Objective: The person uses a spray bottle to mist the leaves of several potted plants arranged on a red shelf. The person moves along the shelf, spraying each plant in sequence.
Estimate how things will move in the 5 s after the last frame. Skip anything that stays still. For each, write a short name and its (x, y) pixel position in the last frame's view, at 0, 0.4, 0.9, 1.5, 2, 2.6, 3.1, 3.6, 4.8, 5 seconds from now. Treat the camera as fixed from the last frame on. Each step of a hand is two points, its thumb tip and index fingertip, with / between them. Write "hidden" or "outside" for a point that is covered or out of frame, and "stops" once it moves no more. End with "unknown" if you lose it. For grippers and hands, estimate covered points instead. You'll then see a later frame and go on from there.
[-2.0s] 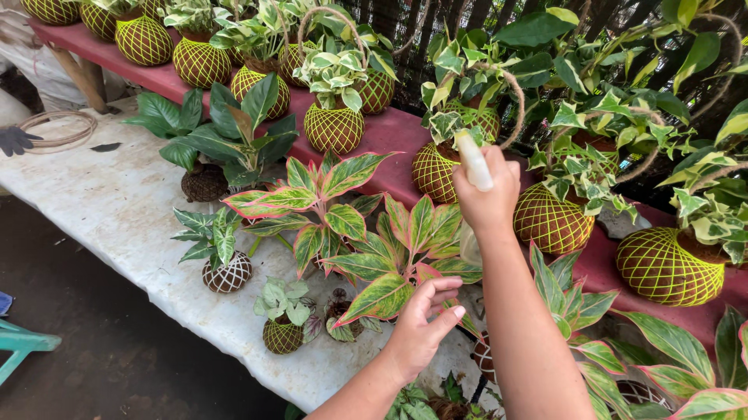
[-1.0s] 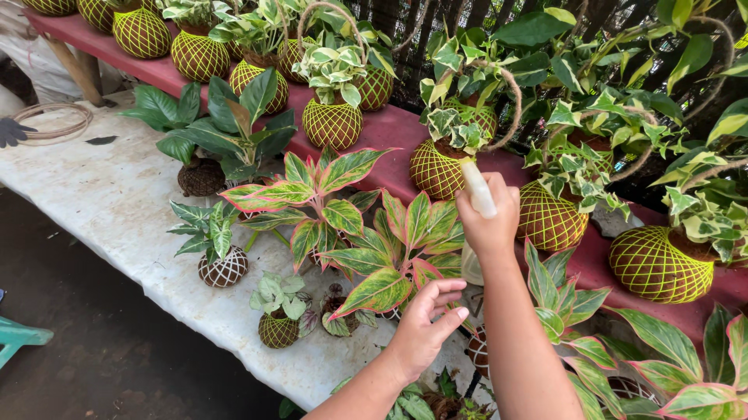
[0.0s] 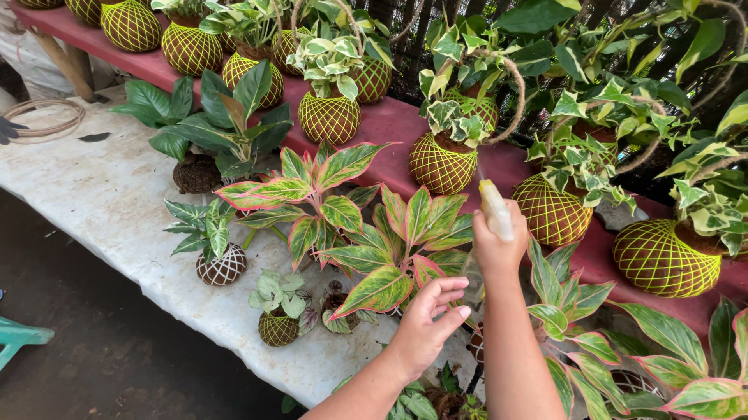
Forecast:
clear spray bottle with yellow nozzle: (489, 239) (504, 229) (514, 211) (517, 222) (498, 217) (483, 207) (483, 206) (504, 205) (520, 212) (519, 212)
left hand: (467, 312)/(467, 284) (469, 312)/(467, 284) (470, 313)/(469, 285) (472, 313)/(471, 285) (473, 316)/(473, 287) (472, 316)/(471, 288) (473, 316)/(472, 289) (475, 317)/(474, 289) (481, 317)/(479, 288) (481, 317)/(480, 289)
right hand: (477, 210)/(491, 205) (503, 199)/(517, 197) (511, 180)/(530, 173) (515, 194)/(533, 187) (486, 190)/(503, 182) (467, 178)/(485, 168) (469, 179)/(487, 171) (496, 177)/(517, 169) (519, 178)/(533, 173) (517, 180)/(531, 174)

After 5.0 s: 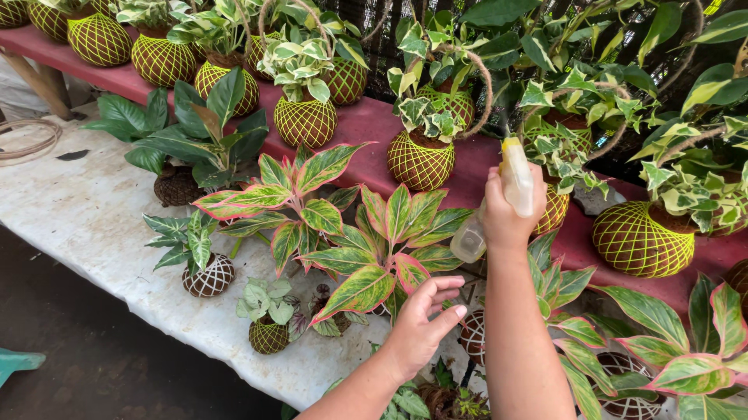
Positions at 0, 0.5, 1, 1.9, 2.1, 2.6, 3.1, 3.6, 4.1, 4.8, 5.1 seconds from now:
clear spray bottle with yellow nozzle: (497, 204) (500, 213) (471, 226) (560, 251) (564, 252) (560, 236) (541, 218) (532, 225) (604, 222) (623, 229) (613, 231)
left hand: (463, 311)/(461, 283) (466, 312)/(464, 283) (469, 314)/(467, 286) (488, 327)/(487, 299) (496, 330)/(496, 301) (498, 329)/(496, 299) (492, 326)/(491, 296) (491, 322)/(491, 292) (498, 327)/(499, 298) (505, 329)/(506, 301) (505, 329)/(507, 301)
right hand: (493, 172)/(506, 165) (499, 180)/(516, 178) (457, 197)/(472, 190) (571, 221)/(593, 213) (573, 218)/(592, 212) (558, 198)/(576, 190) (536, 182)/(556, 179) (525, 190)/(547, 184) (613, 188)/(646, 178) (632, 187)/(666, 173) (616, 191)/(646, 179)

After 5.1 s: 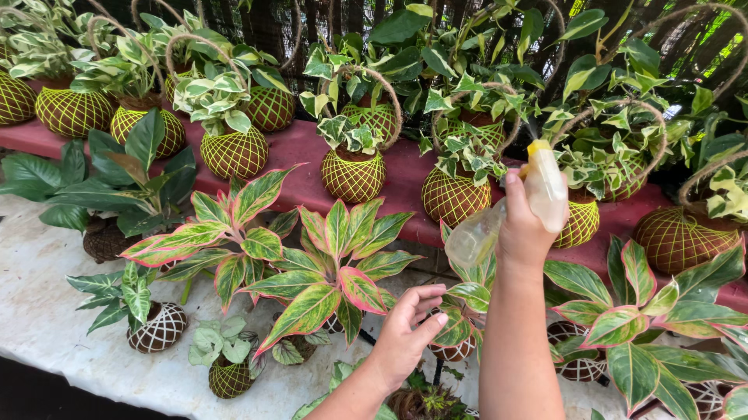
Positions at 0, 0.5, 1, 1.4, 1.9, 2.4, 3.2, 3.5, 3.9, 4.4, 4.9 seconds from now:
clear spray bottle with yellow nozzle: (515, 211) (507, 250) (526, 266) (568, 261) (585, 251) (579, 242) (591, 307) (570, 302) (558, 290) (503, 308) (457, 299)
left hand: (445, 319)/(444, 292) (447, 321)/(446, 294) (459, 325)/(457, 297) (462, 329)/(461, 302) (472, 331)/(471, 303) (471, 331)/(470, 302) (477, 336)/(477, 308) (482, 340)/(483, 309) (479, 340)/(479, 310) (471, 336)/(469, 308) (440, 328)/(435, 295)
right hand: (510, 176)/(531, 162) (501, 217)/(527, 193) (527, 234)/(552, 221) (575, 230)/(600, 221) (589, 218)/(611, 212) (580, 206)/(603, 198) (599, 273)/(633, 260) (567, 270)/(584, 263) (552, 254)/(569, 249) (492, 274)/(507, 266) (437, 278)/(453, 263)

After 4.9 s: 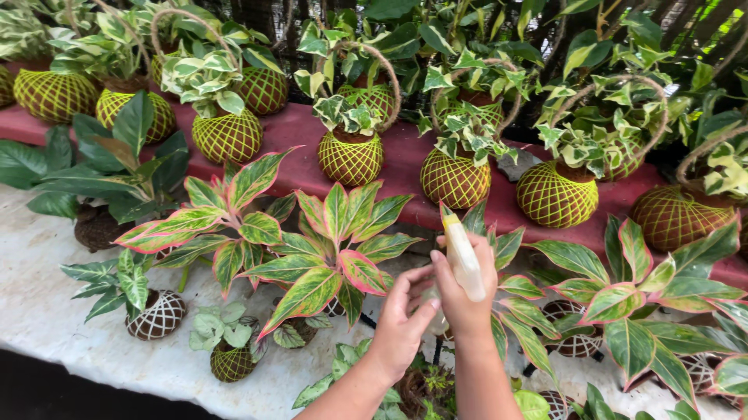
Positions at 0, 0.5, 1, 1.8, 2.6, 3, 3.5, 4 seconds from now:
clear spray bottle with yellow nozzle: (455, 275) (390, 249) (390, 258) (507, 303) (712, 329) (739, 346) (688, 361) (543, 326)
left hand: (438, 304)/(433, 272) (382, 290)/(377, 261) (373, 297)/(373, 270) (432, 337)/(433, 305) (538, 388)/(538, 351) (563, 407)/(563, 369) outside/(575, 383) (479, 417)/(472, 377)
right hand: (436, 255)/(452, 240) (366, 228)/(380, 214) (371, 228)/(384, 217) (510, 272)/(530, 252) (728, 294)/outside outside (685, 326)/(706, 315) (523, 291)/(544, 287)

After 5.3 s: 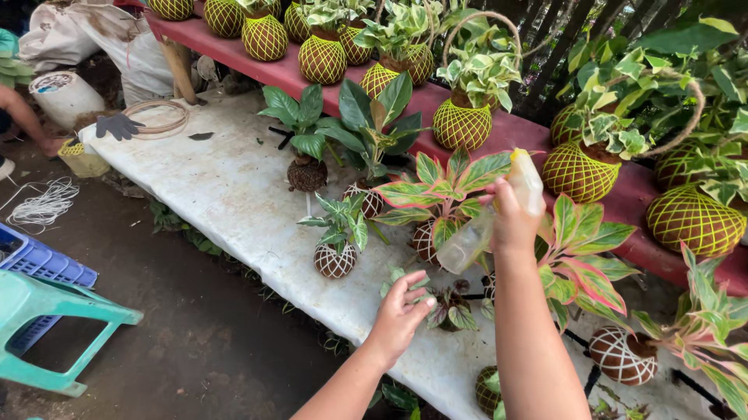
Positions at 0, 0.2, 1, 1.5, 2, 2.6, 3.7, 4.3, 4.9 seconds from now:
clear spray bottle with yellow nozzle: (497, 215) (487, 193) (487, 168) (448, 157) (446, 166) (475, 184) (463, 160) (449, 154) (441, 157)
left hand: (433, 301)/(426, 274) (425, 290)/(419, 267) (437, 222)/(434, 203) (405, 182)/(407, 162) (386, 171)/(391, 152) (426, 181)/(429, 161) (457, 110)/(453, 102) (447, 109)/(446, 111) (433, 136)/(432, 138)
right hand: (501, 180)/(507, 166) (481, 165)/(486, 156) (487, 145)/(492, 129) (448, 134)/(453, 123) (449, 139)/(458, 136) (475, 164)/(485, 154) (463, 140)/(470, 131) (445, 137)/(455, 126) (438, 138)/(446, 129)

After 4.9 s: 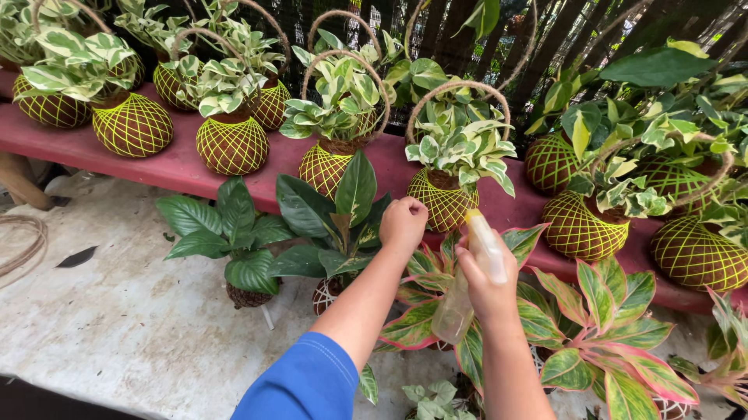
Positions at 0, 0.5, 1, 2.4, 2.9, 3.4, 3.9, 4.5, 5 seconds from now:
clear spray bottle with yellow nozzle: (471, 278) (480, 275) (476, 267) (510, 160) (496, 177) (468, 220) (486, 232) (438, 252) (405, 259)
left hand: (423, 210)/(421, 211) (444, 223)/(436, 203) (467, 281)/(460, 236) (469, 280)/(459, 241) (466, 278)/(458, 241) (469, 277)/(459, 239) (471, 277)/(462, 241) (437, 270)/(403, 223) (402, 276)/(369, 234)
right hand: (459, 251)/(465, 235) (468, 252)/(473, 237) (464, 244)/(472, 228) (505, 124)/(515, 110) (492, 143)/(494, 135) (453, 191)/(455, 180) (483, 205)/(492, 187) (420, 239)/(423, 213) (383, 244)/(382, 228)

